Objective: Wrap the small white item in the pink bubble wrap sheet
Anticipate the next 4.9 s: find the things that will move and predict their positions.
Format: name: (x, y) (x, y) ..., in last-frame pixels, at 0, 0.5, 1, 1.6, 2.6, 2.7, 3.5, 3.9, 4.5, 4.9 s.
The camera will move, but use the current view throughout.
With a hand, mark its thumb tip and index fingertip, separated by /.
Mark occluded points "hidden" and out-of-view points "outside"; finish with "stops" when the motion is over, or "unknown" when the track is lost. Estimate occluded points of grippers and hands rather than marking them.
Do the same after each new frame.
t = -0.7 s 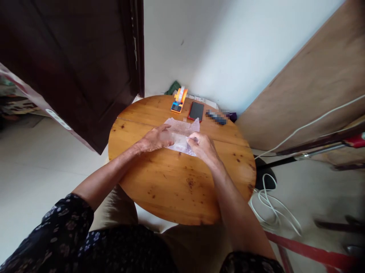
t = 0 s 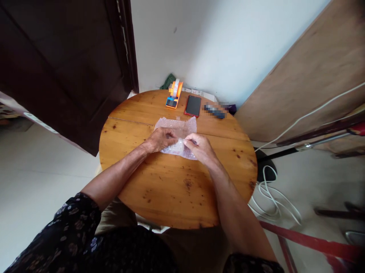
left hand: (176, 140)/(175, 141) (174, 142)/(173, 143) (174, 141)/(174, 143) (175, 141)/(174, 143) (160, 145)/(153, 146) (161, 145)/(154, 143) (176, 151)/(176, 149) (174, 155)/(179, 149) stops
right hand: (184, 141)/(184, 145) (187, 142)/(189, 144) (179, 145)/(178, 146) (174, 148)/(176, 148) (172, 149)/(168, 143) (171, 149)/(168, 142) (176, 149)/(173, 136) (179, 153)/(175, 133) (191, 149)/(192, 149) (191, 149)/(194, 152)

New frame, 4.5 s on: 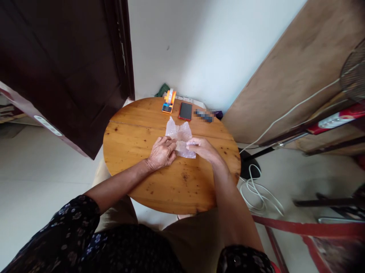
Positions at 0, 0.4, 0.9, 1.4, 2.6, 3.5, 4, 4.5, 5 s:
pink bubble wrap sheet: (180, 138) (180, 138) (178, 136) (174, 134) (174, 135) (175, 140) stops
right hand: (187, 147)/(187, 148) (187, 148)/(189, 151) (183, 142)/(187, 132) (180, 141)/(179, 133) (183, 142)/(184, 130) (187, 139)/(179, 135) (181, 132)/(177, 134) (178, 133)/(179, 127) unknown

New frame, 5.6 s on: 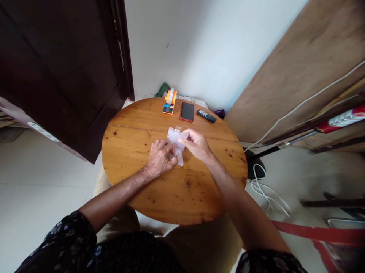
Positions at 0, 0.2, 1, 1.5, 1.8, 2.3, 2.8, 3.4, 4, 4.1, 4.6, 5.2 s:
pink bubble wrap sheet: (177, 144) (176, 151) (176, 158) (171, 153) (170, 152) (169, 158) (171, 158) (171, 158) (171, 156) (171, 154) (173, 151) (171, 151)
left hand: (174, 156)/(173, 153) (174, 156)/(169, 145) (175, 161)/(176, 152) (172, 152)/(172, 151) (171, 152)/(174, 148) (173, 151)/(171, 151) (173, 151)/(171, 139) (173, 149)/(172, 140) (169, 160)/(172, 140) (170, 158)/(171, 139) (172, 155)/(170, 145) (171, 156)/(169, 145)
right hand: (178, 139)/(181, 139) (179, 152)/(180, 153) (180, 159)/(177, 161) (174, 159)/(174, 151) (175, 156)/(173, 150) (173, 152)/(173, 155) (176, 144)/(176, 149) (174, 146)/(172, 149) (176, 144)/(173, 145) (176, 143)/(173, 145) (177, 144)/(173, 144) (174, 155)/(172, 153)

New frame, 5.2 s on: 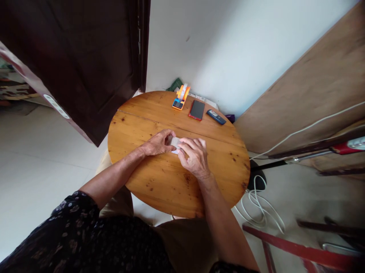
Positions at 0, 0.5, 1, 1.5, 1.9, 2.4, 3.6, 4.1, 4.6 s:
left hand: (175, 149)/(174, 139) (174, 150)/(175, 139) (173, 150)/(175, 139) (173, 151)/(175, 128) (173, 153)/(176, 129) (172, 153)/(173, 127) (171, 152)/(174, 134) (174, 152)/(177, 133) (180, 144)/(181, 131)
right hand: (178, 149)/(176, 147) (178, 150)/(175, 148) (181, 147)/(176, 144) (194, 142)/(194, 129) (188, 143)/(183, 136) (191, 142)/(194, 128) (180, 149)/(184, 131) (187, 140)/(185, 141) (187, 138)/(185, 140)

